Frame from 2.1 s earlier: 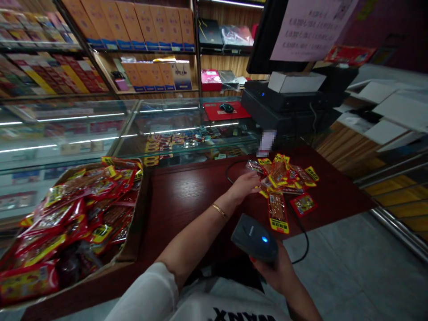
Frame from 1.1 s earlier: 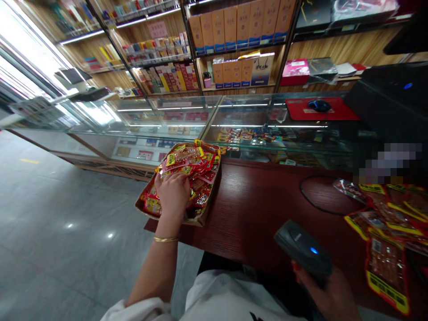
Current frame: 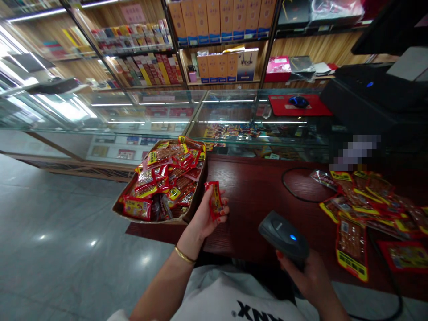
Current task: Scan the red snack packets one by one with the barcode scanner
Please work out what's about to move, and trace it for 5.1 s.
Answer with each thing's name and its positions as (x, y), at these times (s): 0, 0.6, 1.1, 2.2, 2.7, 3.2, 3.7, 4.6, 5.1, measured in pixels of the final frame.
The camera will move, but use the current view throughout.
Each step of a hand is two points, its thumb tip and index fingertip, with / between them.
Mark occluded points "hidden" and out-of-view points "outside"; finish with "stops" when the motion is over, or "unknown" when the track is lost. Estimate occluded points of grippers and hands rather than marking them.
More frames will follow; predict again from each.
black barcode scanner: (284, 237) (274, 237) (277, 240) (315, 256) (274, 228) (284, 223) (282, 227) (283, 219) (278, 212)
small red snack packet: (214, 201) (219, 196) (225, 196) (365, 201) stops
small red snack packet: hidden hidden hidden hidden hidden (147, 180) (221, 202) (247, 185) (252, 196)
left hand: (215, 187)/(224, 192) (222, 190)/(225, 185) (229, 191)/(232, 185) (288, 198)/(289, 189) (158, 185)/(149, 171) (159, 180)/(162, 172) (216, 185)/(222, 189) (246, 189)/(247, 179) (252, 189)/(247, 184)
right hand: (277, 253)/(277, 257) (272, 252)/(275, 263) (275, 254)/(274, 257) (308, 271)/(302, 271) (266, 242)/(266, 246) (277, 234)/(269, 226) (275, 238)/(267, 231) (275, 230)/(274, 237) (271, 223)/(270, 227)

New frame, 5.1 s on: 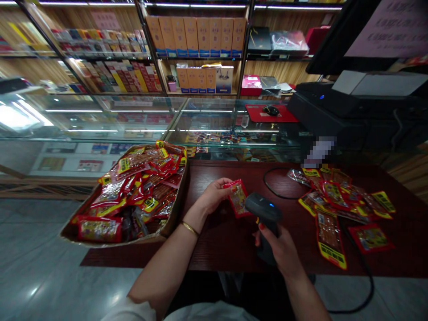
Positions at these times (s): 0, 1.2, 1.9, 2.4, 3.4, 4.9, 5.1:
black barcode scanner: (263, 212) (262, 224) (259, 221) (258, 218) (321, 249) (285, 234) (283, 232)
small red snack packet: (237, 198) (226, 182) (228, 183) (228, 184) (324, 220) stops
left hand: (237, 191)/(232, 187) (227, 181)/(227, 176) (230, 183)/(229, 177) (230, 184)/(230, 179) (319, 219)/(319, 218) (221, 176)/(226, 185) (234, 194)/(231, 182)
right hand: (258, 224)/(257, 230) (260, 240)/(260, 246) (256, 234)/(258, 246) (255, 230)/(255, 232) (310, 264)/(306, 274) (279, 251)/(279, 266) (277, 248)/(277, 261)

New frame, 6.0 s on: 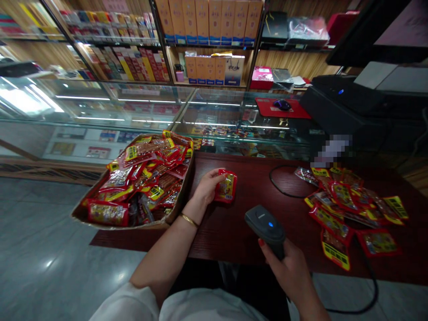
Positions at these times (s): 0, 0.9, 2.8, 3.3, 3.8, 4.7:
black barcode scanner: (265, 226) (264, 223) (268, 231) (276, 233) (288, 233) (280, 226)
small red snack packet: (225, 186) (228, 182) (332, 215) stops
small red snack packet: hidden hidden (140, 175) (185, 173) (227, 171) (243, 181)
right hand: (261, 240)/(260, 240) (260, 236)/(260, 241) (266, 249)/(261, 238) (274, 250)/(270, 241) (281, 246)/(281, 257) (273, 238)/(275, 251)

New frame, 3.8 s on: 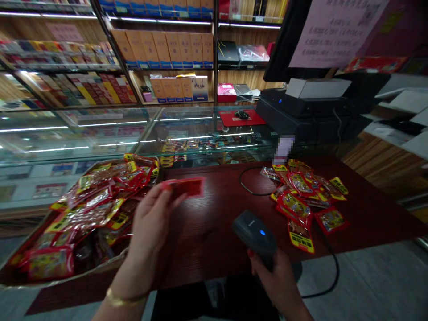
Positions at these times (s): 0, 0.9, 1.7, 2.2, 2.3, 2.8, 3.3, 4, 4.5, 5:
black barcode scanner: (255, 235) (248, 229) (244, 229) (246, 228) (246, 229) (245, 228) (271, 240) (269, 236) (246, 239) (258, 235)
small red snack packet: (185, 188) (215, 192) (206, 185) (206, 187) (206, 187) (206, 187) (249, 201) (310, 198) stops
long red snack packet with yellow ends: hidden hidden hidden hidden hidden hidden hidden hidden (81, 219) (93, 199)
left hand: (176, 187)/(177, 184) (213, 200)/(210, 185) (207, 194)/(208, 189) (206, 191)/(207, 187) (206, 192)/(207, 187) (207, 193)/(209, 188) (254, 202)/(253, 199) (163, 194)/(160, 182) (107, 214)/(104, 208) (81, 198)/(77, 183)
right hand: (248, 250)/(252, 261) (242, 244)/(247, 256) (238, 244)/(244, 255) (240, 242)/(246, 256) (240, 242)/(245, 255) (240, 242)/(245, 252) (265, 254)/(264, 263) (261, 250)/(262, 261) (240, 254)/(241, 259) (249, 254)/(252, 261)

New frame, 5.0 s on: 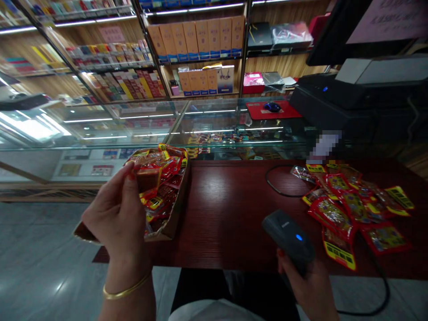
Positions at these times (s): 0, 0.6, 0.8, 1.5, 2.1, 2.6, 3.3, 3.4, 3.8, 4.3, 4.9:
black barcode scanner: (289, 237) (290, 233) (283, 232) (273, 232) (276, 233) (324, 252) (273, 240) (273, 240) (288, 242) (290, 237) (278, 230)
long red snack packet with yellow ends: (146, 179) (243, 192) (240, 192) (242, 187) (244, 184) (335, 186) (343, 190) stops
small red snack packet: (153, 179) (153, 179) (153, 179) (153, 179) (153, 179) (153, 179) (153, 179) (155, 181) (181, 169) (241, 183) (235, 178)
left hand: (135, 177)/(131, 165) (234, 189)/(234, 186) (227, 189)/(231, 187) (231, 188)/(232, 180) (237, 186)/(233, 179) (337, 188)/(339, 175) (151, 198)/(144, 179) (155, 195)/(157, 177) (167, 172)/(176, 177) (244, 190)/(241, 175) (237, 186)/(229, 169)
right hand: (280, 254)/(280, 262) (279, 247)/(281, 261) (273, 247)/(276, 258) (267, 246)/(273, 262) (273, 247)/(273, 255) (310, 261)/(304, 265) (263, 258)/(267, 267) (262, 259)/(267, 268) (277, 259)/(278, 266) (280, 249)/(282, 261) (269, 241)/(274, 262)

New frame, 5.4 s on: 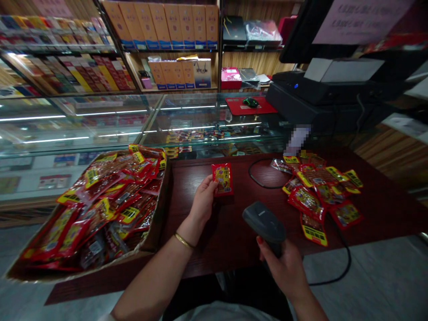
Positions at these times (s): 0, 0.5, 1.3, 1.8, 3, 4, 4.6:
black barcode scanner: (264, 224) (306, 240) (269, 236) (278, 235) (266, 228) (261, 230) (304, 240)
small red snack packet: (222, 179) (304, 174) (319, 175) (319, 175) (319, 175) (319, 175) hidden
long red snack packet with yellow ends: hidden hidden (89, 214) (116, 202) (216, 185) (222, 183) (327, 168)
left hand: (220, 181)/(219, 175) (307, 176)/(303, 173) (114, 218)/(98, 202) (99, 196)/(114, 187) (217, 190)/(217, 180) (219, 184)/(216, 176) (306, 171)/(309, 160)
right hand: (258, 238)/(262, 250) (296, 250)/(294, 264) (260, 256)/(260, 259) (266, 253)/(266, 256) (259, 244)/(262, 254) (259, 245)/(260, 251) (295, 252)/(292, 262)

